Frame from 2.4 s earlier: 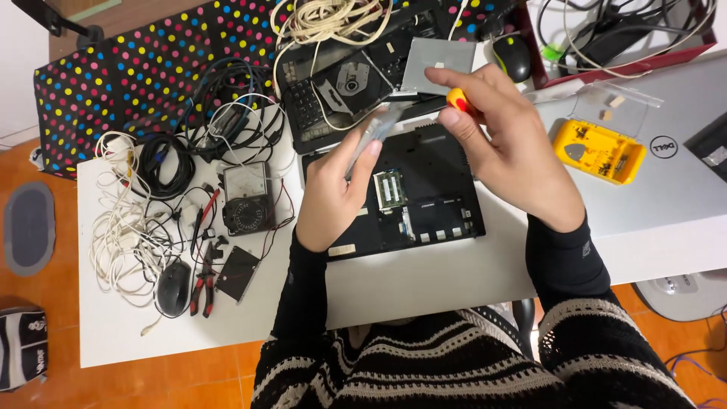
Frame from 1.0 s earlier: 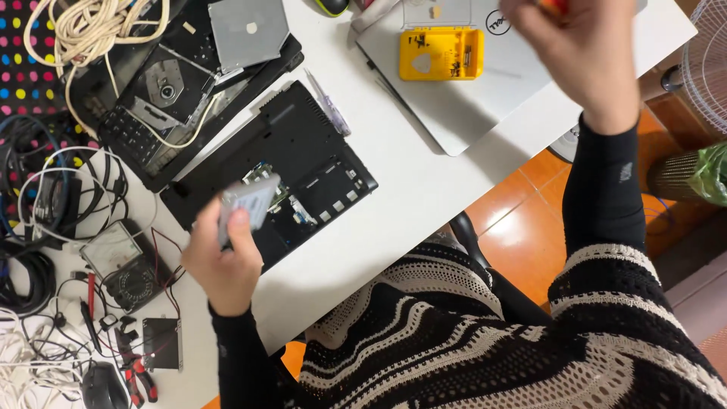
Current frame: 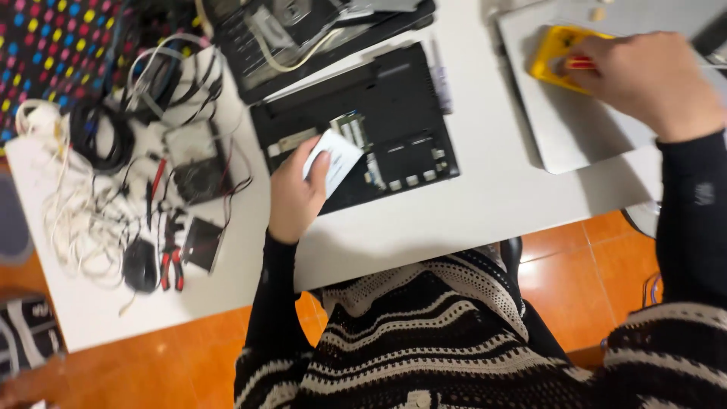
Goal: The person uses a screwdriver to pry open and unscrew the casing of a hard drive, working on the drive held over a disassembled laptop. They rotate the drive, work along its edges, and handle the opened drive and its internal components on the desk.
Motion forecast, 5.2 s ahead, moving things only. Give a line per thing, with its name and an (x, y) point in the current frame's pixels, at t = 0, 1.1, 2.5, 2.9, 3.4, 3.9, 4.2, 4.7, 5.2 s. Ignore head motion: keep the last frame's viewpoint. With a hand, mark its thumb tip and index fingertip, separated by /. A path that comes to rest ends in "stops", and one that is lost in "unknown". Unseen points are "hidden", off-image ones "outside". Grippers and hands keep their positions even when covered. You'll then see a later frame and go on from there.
silver 2.5-inch drive: (334, 160) (325, 186) stops
yellow and red screwdriver: (579, 64) (395, 117) (440, 62) outside (401, 151) (382, 168) (388, 172) stops
left hand: (324, 152)/(322, 139) (339, 110)/(358, 106) (292, 100)/(317, 94) (185, 76)/(212, 54) (274, 122)/(289, 113) (282, 129)/(294, 123) (283, 131)/(296, 128) (286, 144)/(301, 139) (287, 145)/(297, 139)
right hand: (571, 70)/(588, 56) (373, 112)/(368, 97) (408, 77)/(408, 48) (529, 39)/(544, 39) (407, 157)/(403, 144) (388, 175)/(381, 165) (395, 179)/(386, 175) (400, 179)/(393, 177) (401, 179)/(393, 177)

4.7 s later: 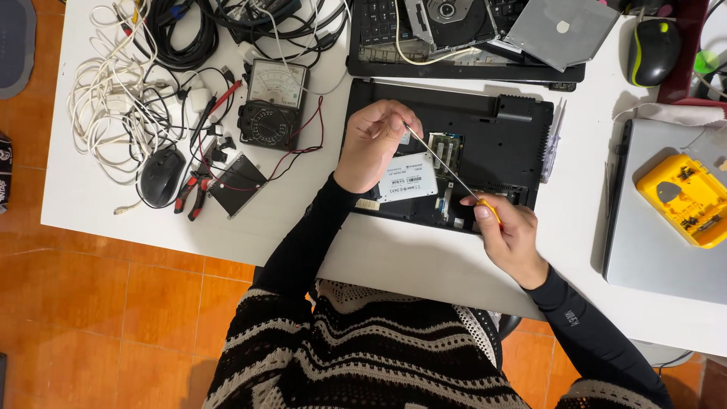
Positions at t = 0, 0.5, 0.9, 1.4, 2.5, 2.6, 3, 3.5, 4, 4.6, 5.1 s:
yellow and red screwdriver: (473, 194) (473, 196) (478, 194) (480, 184) (481, 181) (481, 180) (481, 182) (478, 181) stops
left hand: (398, 122)/(411, 124) (401, 124)/(411, 122) (399, 123)/(403, 119) (405, 122)/(409, 117) (411, 129)/(417, 117) (410, 129)/(416, 109) (399, 117)/(405, 113) (398, 118)/(407, 112) (397, 119)/(407, 116) stops
right hand: (480, 204)/(470, 198) (481, 204)/(471, 198) (483, 202)/(477, 194) (484, 192)/(489, 181) (485, 191)/(492, 183) (485, 191)/(493, 184) (484, 192)/(494, 185) (483, 191)/(490, 184) stops

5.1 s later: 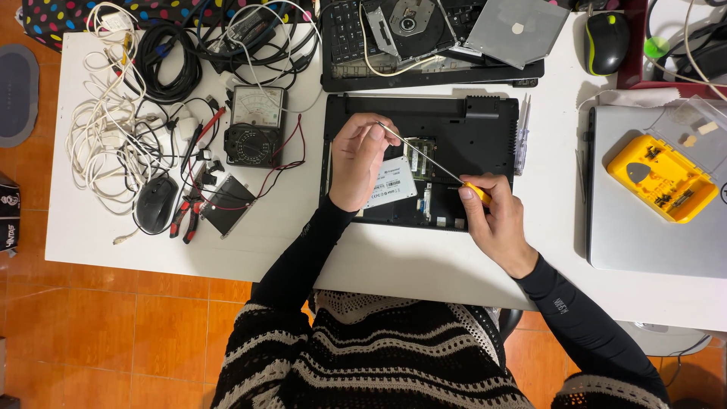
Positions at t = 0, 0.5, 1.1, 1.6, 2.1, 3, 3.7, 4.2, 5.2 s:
silver 2.5-inch drive: (392, 182) (392, 182) (392, 182) (392, 182) (392, 182) (392, 182) (392, 182) (387, 165) (370, 120)
yellow and red screwdriver: (459, 180) (463, 177) (462, 178) (458, 180) (456, 181) (457, 183) (460, 179) (474, 160) (489, 171)
left hand: (378, 130)/(387, 125) (383, 145)/(383, 105) (367, 121)/(373, 110) (372, 123)/(379, 121) (371, 126)/(374, 121) (379, 134)/(382, 128) (402, 176)/(400, 128) (388, 191)/(389, 139) (376, 127)/(352, 80)
right hand: (464, 190)/(471, 182) (468, 188)/(474, 180) (466, 188)/(473, 180) (463, 190)/(470, 182) (464, 191)/(467, 184) (464, 193)/(466, 185) (468, 188)/(470, 182) (484, 174)/(486, 168) (496, 180)/(499, 175)

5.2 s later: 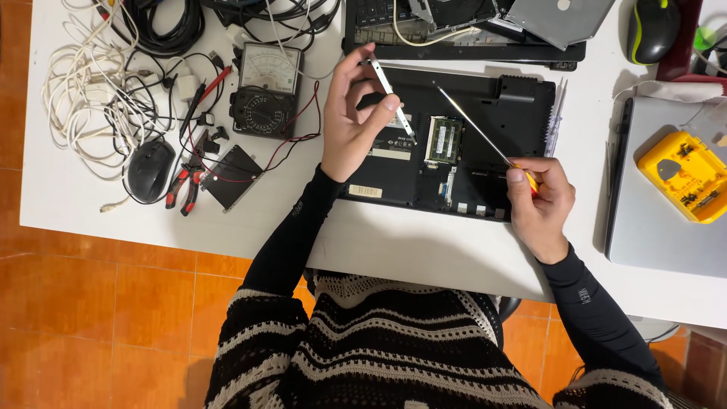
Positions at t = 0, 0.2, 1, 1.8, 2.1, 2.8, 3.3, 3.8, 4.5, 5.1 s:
silver 2.5-inch drive: (390, 95) (379, 90) (355, 71) (367, 84) (369, 89) (349, 97) (351, 99) (348, 88) (361, 91) (371, 95)
yellow and red screwdriver: (505, 160) (500, 164) (497, 163) (496, 167) (497, 169) (508, 159) (503, 161) (500, 162) (492, 164) (489, 169)
left hand: (394, 103)/(371, 47) (383, 97)/(352, 43) (327, 68)/(344, 34) (345, 75)/(370, 82) (346, 78)/(371, 80) (362, 98)/(369, 82) (365, 104)/(366, 74) (370, 99)/(356, 59) (385, 106)/(364, 58) (393, 113)/(369, 58)
right hand: (513, 170)/(515, 165) (507, 174)/(510, 168) (505, 173)/(507, 167) (504, 176)/(509, 168) (504, 177)/(508, 169) (514, 171)/(516, 165) (512, 173)/(512, 167) (508, 174)/(509, 168) (503, 175)/(505, 168) (497, 179)/(500, 169)

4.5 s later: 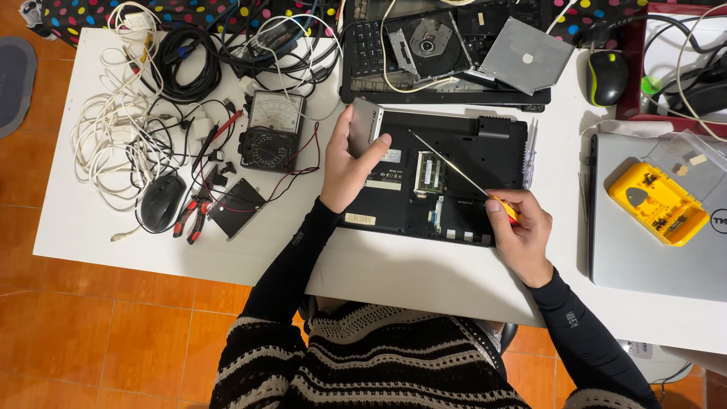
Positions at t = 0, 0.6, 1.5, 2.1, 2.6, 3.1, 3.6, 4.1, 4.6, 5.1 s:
silver 2.5-inch drive: (365, 127) (374, 131) (374, 132) (373, 133) (375, 134) (375, 135) stops
left hand: (386, 140)/(367, 100) (392, 145)/(372, 100) (396, 148)/(370, 101) (394, 146)/(368, 102) (395, 148)/(373, 105) (396, 149)/(373, 105) stops

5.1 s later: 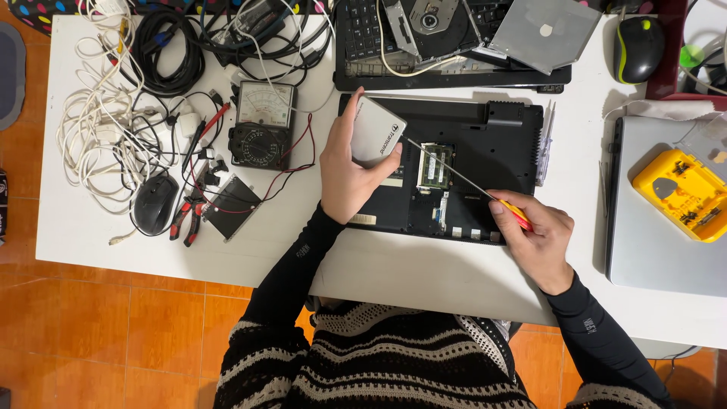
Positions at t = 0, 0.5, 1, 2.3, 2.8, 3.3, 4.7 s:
yellow and red screwdriver: (488, 194) (487, 190) (484, 184) (487, 178) stops
right hand: (494, 203)/(496, 190) (493, 203)/(493, 187) (491, 200)/(509, 190) (493, 193)/(512, 177) (495, 191)/(503, 180) (494, 192)/(515, 185) (499, 188)/(504, 176)

